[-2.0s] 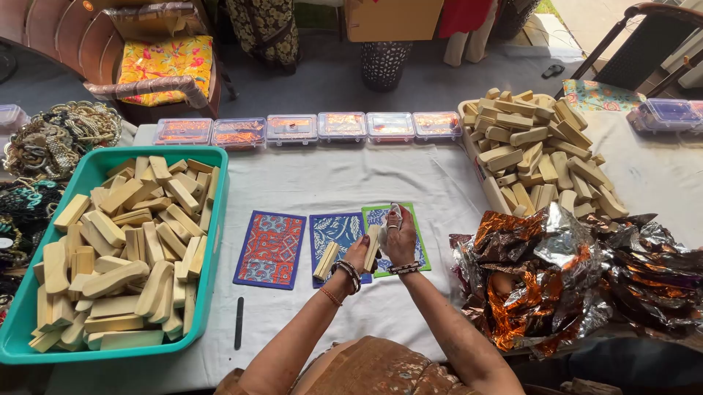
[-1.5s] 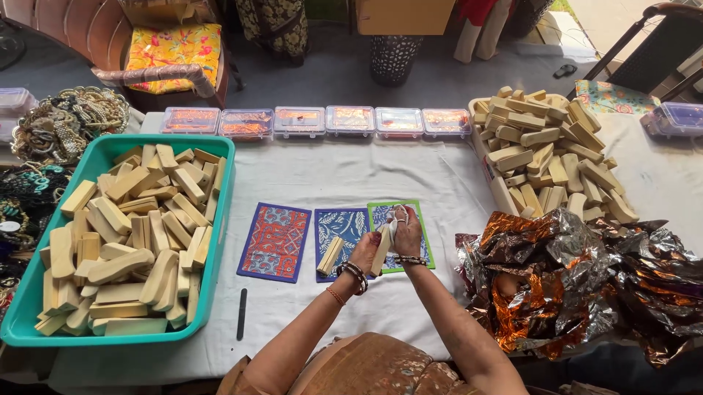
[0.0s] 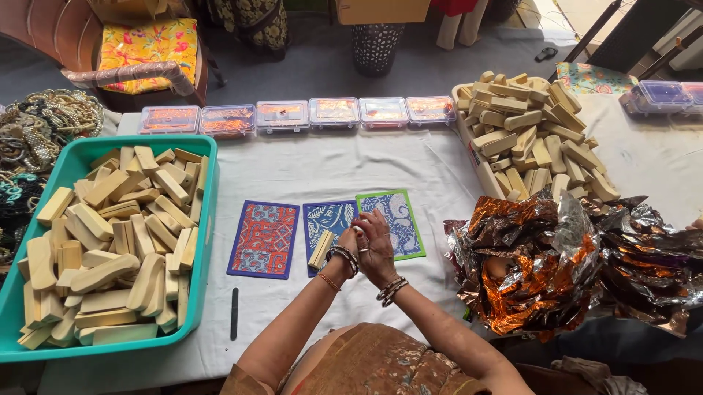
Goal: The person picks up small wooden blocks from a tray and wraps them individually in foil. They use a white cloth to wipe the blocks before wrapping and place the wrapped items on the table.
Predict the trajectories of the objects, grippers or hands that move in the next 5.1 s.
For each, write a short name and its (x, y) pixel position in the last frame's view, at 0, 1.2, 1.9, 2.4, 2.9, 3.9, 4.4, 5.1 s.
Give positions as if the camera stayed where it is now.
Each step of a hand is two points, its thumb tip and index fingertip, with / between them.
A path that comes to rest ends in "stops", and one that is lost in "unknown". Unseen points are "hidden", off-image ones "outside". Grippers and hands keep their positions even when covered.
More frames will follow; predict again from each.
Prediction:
pale wooden block: hidden hidden (364, 230) (361, 235) (365, 235) (370, 242) (372, 241) (376, 248)
left hand: (357, 222)/(370, 230) (357, 227)/(373, 233) (359, 221)/(371, 228) (355, 220)/(367, 223) (363, 217)/(371, 227) (365, 227)/(372, 233) (370, 227)/(376, 221) (376, 230)/(382, 245)
right hand: (364, 225)/(362, 219) (360, 231)/(358, 225) (366, 224)/(360, 220) (385, 213)/(378, 210) (392, 203)/(382, 206) (374, 206)/(370, 206) (380, 212)/(373, 211) (392, 201)/(383, 204)

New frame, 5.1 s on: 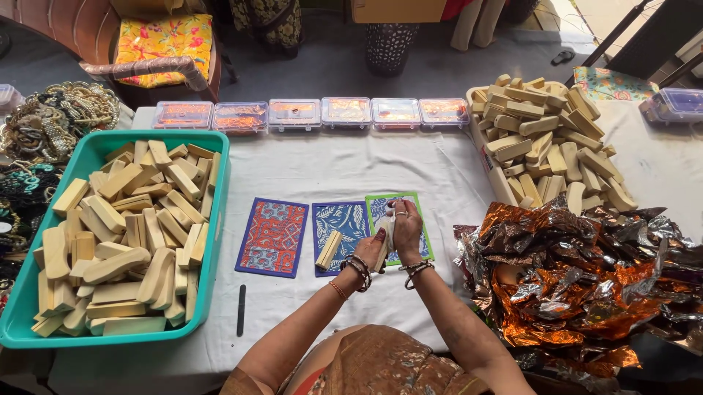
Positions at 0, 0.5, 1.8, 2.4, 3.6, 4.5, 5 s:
pale wooden block: (382, 248) (381, 246) (376, 195) (372, 191) (363, 197) (379, 195) (382, 195)
white wiping cloth: (386, 224) (384, 220) (386, 194) hidden (374, 188) (391, 178) (396, 171)
left hand: (383, 230)/(389, 245) (377, 228)/(386, 236) (369, 180)/(381, 183) (367, 177)/(379, 180) (354, 178)/(365, 180) (385, 196)/(383, 192) (380, 180)/(390, 193)
right hand: (400, 201)/(391, 204) (398, 195)/(387, 197) (394, 179)/(388, 174) (389, 170)/(384, 168) (382, 167)/(372, 165) (398, 161)/(388, 165) (396, 155)/(388, 153)

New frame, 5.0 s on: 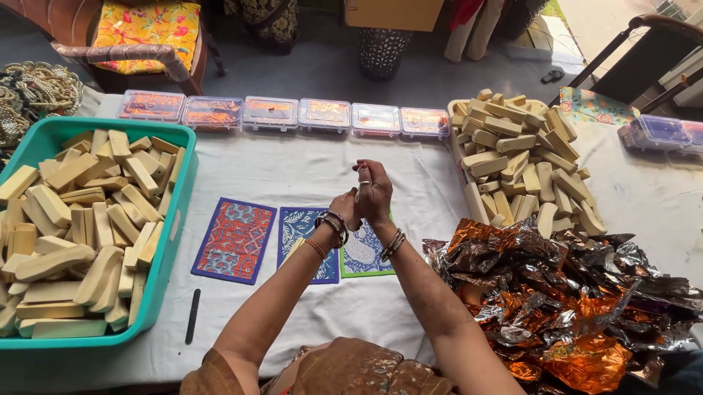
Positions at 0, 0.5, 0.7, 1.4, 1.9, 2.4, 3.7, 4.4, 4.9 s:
pale wooden block: (352, 203) (358, 202) (360, 202) (353, 198) (352, 234) (345, 241) stops
pale wooden block: (294, 250) (294, 250) (294, 250) (294, 250) (294, 250) (297, 245) (291, 240) (346, 211) (348, 205)
white wiping cloth: (368, 181) (373, 175) (376, 172) hidden hidden hidden (371, 239) (371, 218) (371, 201)
left hand: (354, 188)/(364, 201) (358, 187)/(369, 192) (352, 184)/(366, 202) (348, 190)/(358, 188) (351, 239)/(348, 226) (305, 253)/(295, 240) (299, 247)/(290, 226) (344, 201)/(351, 197) (359, 202)/(357, 196)
right hand: (365, 165)/(358, 162) (368, 172)/(362, 170) (385, 154)/(374, 158) (379, 169)/(372, 164) (384, 201)/(384, 206) (389, 215)/(388, 222) (378, 217)/(372, 225) (368, 186)/(365, 179) (384, 176)/(375, 175)

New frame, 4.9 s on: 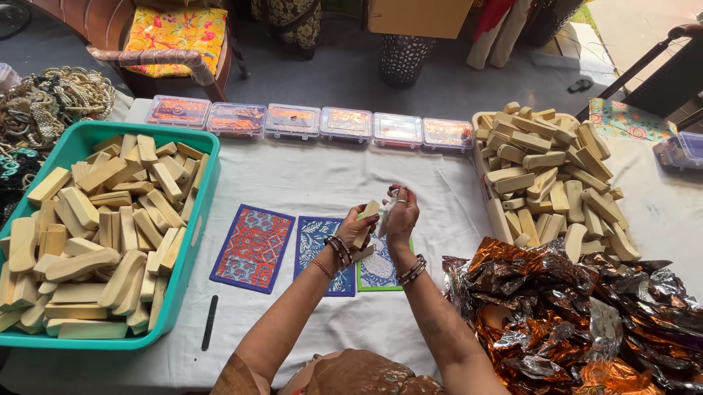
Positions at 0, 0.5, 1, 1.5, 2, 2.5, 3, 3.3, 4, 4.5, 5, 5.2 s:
pale wooden block: (366, 221) (376, 227) (372, 239) (375, 230) (376, 230) (373, 230) (370, 229) (369, 228) (364, 235) (371, 241) (375, 241) hidden
left hand: (374, 214)/(373, 208) (384, 228)/(383, 218) (371, 226)/(377, 242) (382, 230)/(384, 220) (391, 240)/(383, 218) (371, 218)/(377, 215) (367, 211)/(373, 211) (363, 213)/(373, 216) (365, 220)/(372, 217) (369, 221)/(378, 217) (376, 226)/(383, 219) (363, 219)/(368, 212)
right hand: (402, 189)/(392, 187) (398, 190)/(388, 191) (389, 196)/(379, 195) (393, 195)/(382, 198) (395, 192)/(386, 194) (377, 196)/(370, 188) (375, 205)/(371, 195) (401, 191)/(390, 188) (391, 208)/(386, 197) (401, 201)/(392, 197) (400, 193)/(393, 192) (355, 222)/(352, 219)

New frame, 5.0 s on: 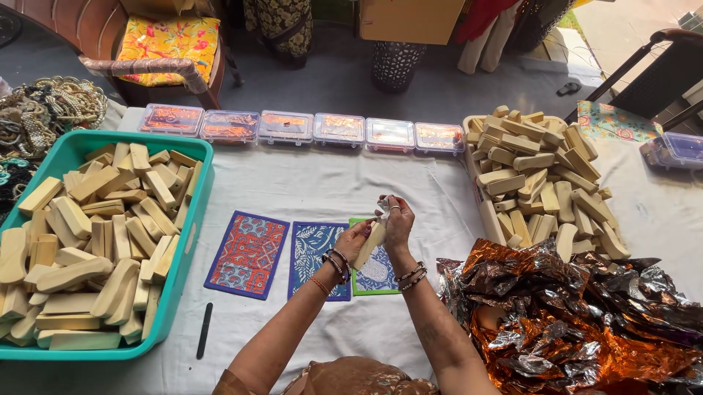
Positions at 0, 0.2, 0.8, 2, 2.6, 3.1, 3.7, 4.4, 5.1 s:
pale wooden block: (369, 246) hidden hidden (360, 230) (358, 235) (363, 235) (376, 250) (361, 248) (359, 245)
white wiping cloth: (384, 210) (380, 217) (361, 245) (368, 227) (377, 231) (387, 211) (390, 211) (377, 224) (374, 228)
left hand: (369, 230)/(376, 224) (356, 224)/(361, 217) (364, 227)/(371, 228) (356, 215)/(363, 207) (359, 222)/(365, 226) (368, 223)/(368, 226) (377, 237)/(383, 238) (361, 227)/(367, 232) (351, 227)/(360, 233)
right hand: (392, 197)/(385, 197) (348, 227)/(345, 223) (367, 230)/(359, 222) (369, 217)/(366, 206) (385, 215)/(377, 212) (395, 203)/(384, 200) (402, 200)/(391, 198) (389, 210)/(381, 206) (362, 226)/(358, 217)

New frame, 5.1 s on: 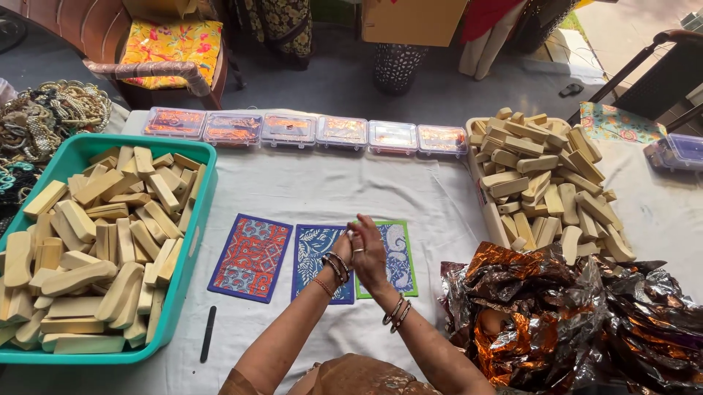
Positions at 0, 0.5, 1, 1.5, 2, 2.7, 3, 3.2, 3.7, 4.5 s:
pale wooden block: (363, 258) (363, 258) (363, 258) (363, 258) (363, 258) (363, 258) (363, 258) (358, 258) (369, 251) (373, 223)
pale wooden block: (362, 244) (361, 242) (365, 248) (376, 244) (372, 249) (366, 257) (357, 242) (348, 252) (355, 249) (361, 221)
white wiping cloth: (378, 228) (377, 230) (385, 221) (386, 212) (381, 219) (374, 230) (400, 248) (416, 263) stops
left hand: (355, 226)/(364, 232) (356, 226)/(367, 234) (363, 233)/(374, 237) (371, 228)/(382, 229) (361, 224)/(370, 229) (370, 239)/(375, 248) (364, 250)/(354, 239) (354, 274)/(340, 255) (368, 262)/(364, 255) (365, 219)/(360, 217)
right hand: (367, 226)/(363, 217) (387, 217)/(383, 212) (387, 210)/(382, 209) (390, 200)/(382, 198) (365, 223)/(359, 213) (382, 217)/(374, 215) (399, 243)/(404, 238) (392, 261)/(401, 244) (379, 247)/(385, 241) (374, 225)/(372, 216)

